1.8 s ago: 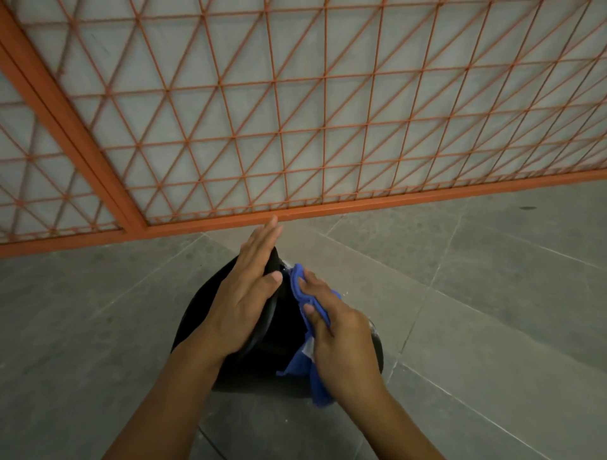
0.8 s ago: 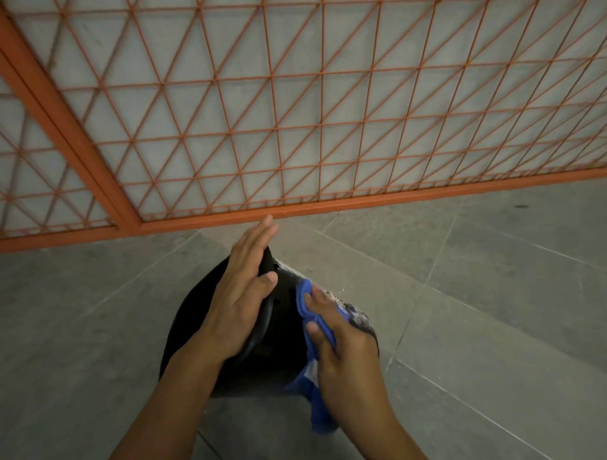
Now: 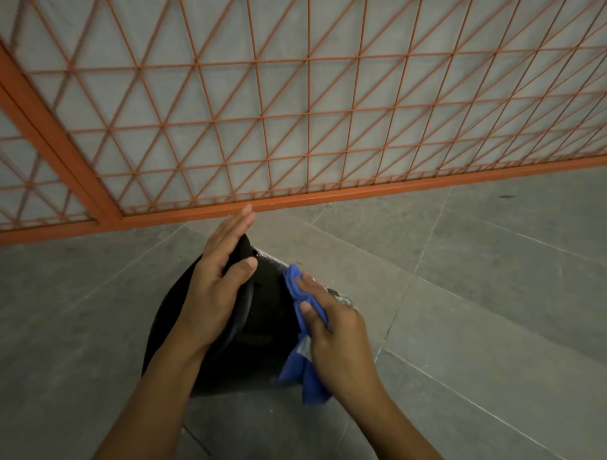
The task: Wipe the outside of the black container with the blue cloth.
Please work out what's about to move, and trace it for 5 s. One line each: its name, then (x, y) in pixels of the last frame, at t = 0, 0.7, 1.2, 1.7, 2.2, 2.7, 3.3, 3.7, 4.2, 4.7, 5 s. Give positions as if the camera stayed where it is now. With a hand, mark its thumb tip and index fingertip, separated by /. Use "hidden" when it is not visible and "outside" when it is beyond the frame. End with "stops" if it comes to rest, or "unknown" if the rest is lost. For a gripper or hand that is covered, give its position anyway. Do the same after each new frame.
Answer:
blue cloth: (303, 337) (310, 331) (329, 346) (318, 337) (323, 344) (320, 343) (335, 357) (327, 348) (349, 347) (350, 359) (358, 361)
left hand: (254, 259)/(257, 213) (251, 261)/(255, 213) (267, 263)/(269, 215) (244, 261)/(250, 215) (250, 265)/(252, 219) (237, 264)/(244, 218) (251, 266)/(258, 221) (249, 266)/(255, 223) (266, 266)/(270, 219) (274, 271)/(281, 223) (271, 268)/(277, 222)
right hand: (303, 303)/(297, 273) (310, 296)/(302, 271) (325, 303)/(318, 276) (313, 306)/(303, 281) (320, 322)/(326, 284) (320, 314)/(311, 286) (333, 322)/(336, 293) (329, 319)/(328, 293) (354, 299)/(347, 289) (353, 314)/(346, 300) (367, 310)/(362, 324)

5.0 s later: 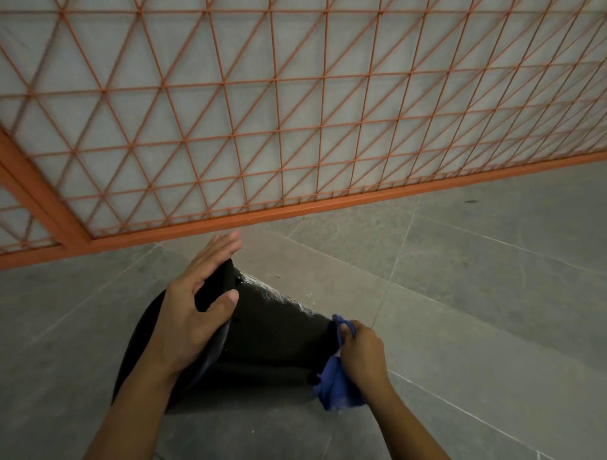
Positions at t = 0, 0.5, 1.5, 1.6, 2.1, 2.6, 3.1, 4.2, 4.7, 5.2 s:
black plastic bin: (237, 343) (234, 341) (224, 327) (228, 325) (239, 306) (239, 308) (241, 312) (237, 314) (230, 306) (237, 307)
blue cloth: (336, 372) (332, 373) (320, 360) (319, 362) (317, 324) (278, 312) (278, 302) (268, 308) (267, 309) (269, 297)
left hand: (239, 286)/(245, 240) (237, 283)/(242, 235) (189, 266)/(197, 232) (209, 263)/(210, 232) (241, 252)/(237, 219) (238, 254)/(230, 223) (248, 262)/(238, 227) (244, 253)/(244, 226) (226, 245)/(228, 222) (245, 247)/(244, 222)
right hand: (342, 319)/(338, 334) (334, 326)/(325, 314) (333, 312)/(321, 315) (336, 315)/(326, 315) (310, 295)/(314, 277) (270, 303)/(280, 268) (272, 272)/(266, 251) (262, 290)/(252, 263) (269, 299)/(261, 268) (262, 287)/(260, 256)

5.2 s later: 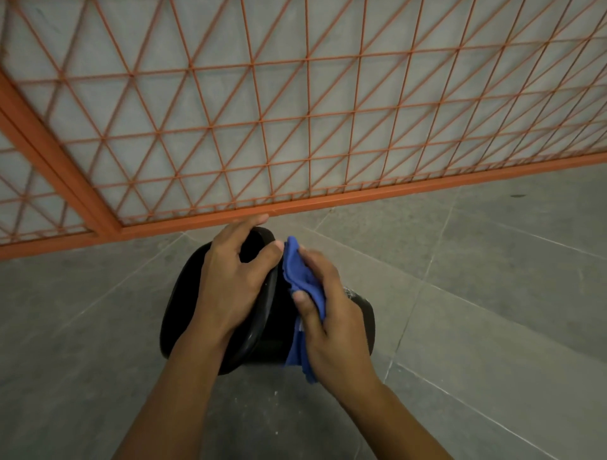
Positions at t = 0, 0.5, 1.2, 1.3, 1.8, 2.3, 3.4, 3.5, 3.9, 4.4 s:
black plastic bin: (266, 307) (267, 310) (260, 310) (260, 312) (255, 307) (252, 306) (257, 308) (257, 307) (256, 305) (262, 316)
blue cloth: (302, 299) (321, 321) (323, 322) (305, 324) (338, 318) (328, 325) (296, 307) (314, 315) (318, 312) (352, 335)
left hand: (276, 242)/(274, 214) (274, 251)/(268, 212) (259, 246)/(256, 212) (256, 249)/(257, 216) (258, 243)/(259, 214) (249, 242)/(251, 213) (259, 243)/(260, 216) (263, 243)/(262, 213) (258, 241)/(258, 213) (265, 255)/(266, 218)
right hand: (294, 288)/(292, 252) (313, 299)/(321, 265) (321, 298)/(321, 268) (299, 306)/(299, 269) (337, 287)/(332, 268) (329, 296)/(329, 273) (293, 273)/(291, 243) (315, 284)/(315, 256) (319, 281)/(313, 256) (357, 297)/(348, 284)

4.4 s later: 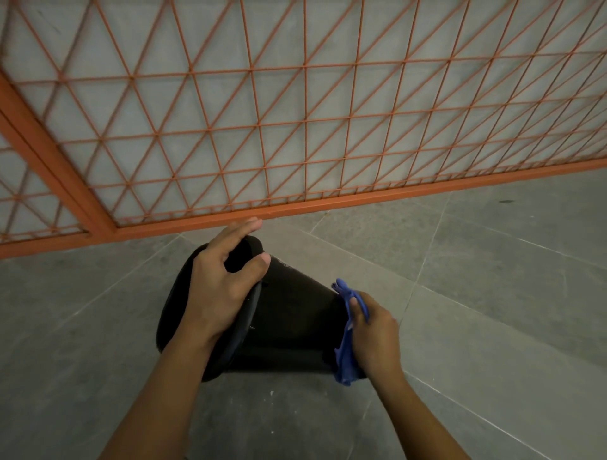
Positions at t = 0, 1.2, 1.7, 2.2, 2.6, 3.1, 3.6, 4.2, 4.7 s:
black plastic bin: (262, 313) (264, 314) (256, 345) (257, 333) (272, 320) (273, 324) (268, 324) (262, 327) (260, 329)
blue cloth: (347, 334) (352, 340) (357, 372) (342, 391) (320, 400) (308, 379) (301, 356) (294, 365) (281, 384)
left hand: (265, 254)/(266, 219) (254, 254)/(257, 217) (241, 270)/(212, 228) (267, 278)/(247, 230) (290, 263)/(276, 217) (293, 272)/(288, 222) (279, 273)/(278, 224) (263, 271)/(258, 226) (264, 277)/(258, 224)
right hand: (353, 296)/(344, 285) (360, 296)/(350, 298) (376, 330)/(358, 331) (360, 356)/(352, 348) (317, 374)/(340, 341) (306, 353)/(308, 310) (302, 326)/(304, 293) (293, 343)/(296, 303) (274, 351)/(281, 313)

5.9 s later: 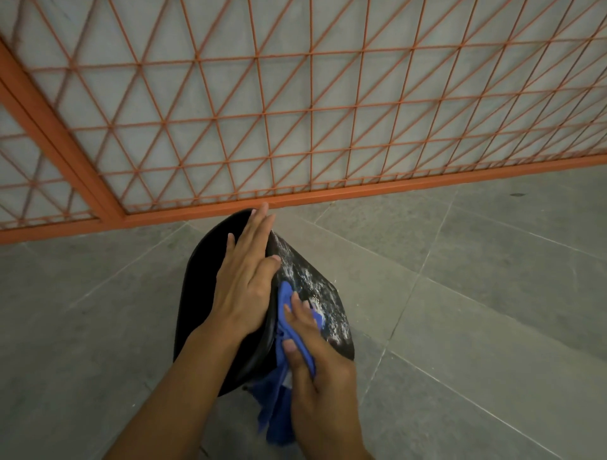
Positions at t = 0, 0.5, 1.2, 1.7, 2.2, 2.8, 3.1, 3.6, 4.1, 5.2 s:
blue cloth: (285, 365) (306, 350) (307, 348) (302, 370) (317, 344) (329, 327) (323, 336) (323, 330) (339, 351) (349, 356)
right hand: (276, 338)/(285, 293) (311, 323)/(313, 293) (314, 317)/(312, 290) (310, 333)/(312, 302) (331, 313)/(325, 297) (346, 310)/(340, 294) (296, 366)/(317, 304) (324, 319)/(321, 295) (343, 329)/(340, 314) (350, 325)/(344, 325)

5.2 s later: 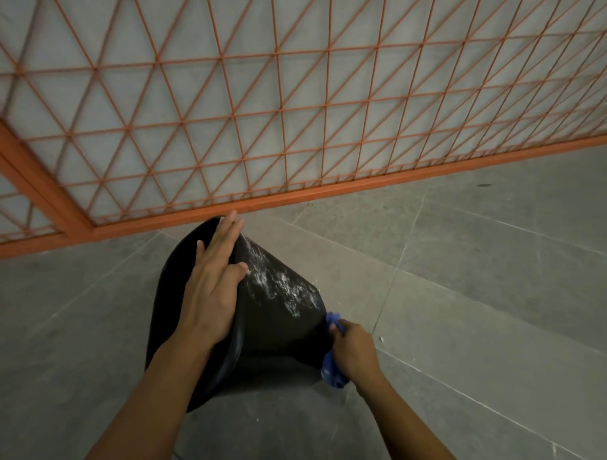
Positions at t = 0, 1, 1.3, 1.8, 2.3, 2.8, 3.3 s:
blue cloth: (332, 356) (268, 325) (255, 321) (254, 295) (261, 315) (265, 308) (277, 317)
left hand: (240, 266)/(244, 214) (232, 240)/(226, 201) (222, 246)/(218, 204) (224, 246)/(224, 204) (236, 244)/(240, 203) (235, 244)/(237, 203) (245, 249)/(228, 200)
right hand: (331, 325)/(326, 325) (259, 326)/(259, 286) (241, 324)/(237, 285) (244, 290)/(241, 256) (247, 308)/(245, 270) (257, 302)/(252, 269) (265, 306)/(259, 274)

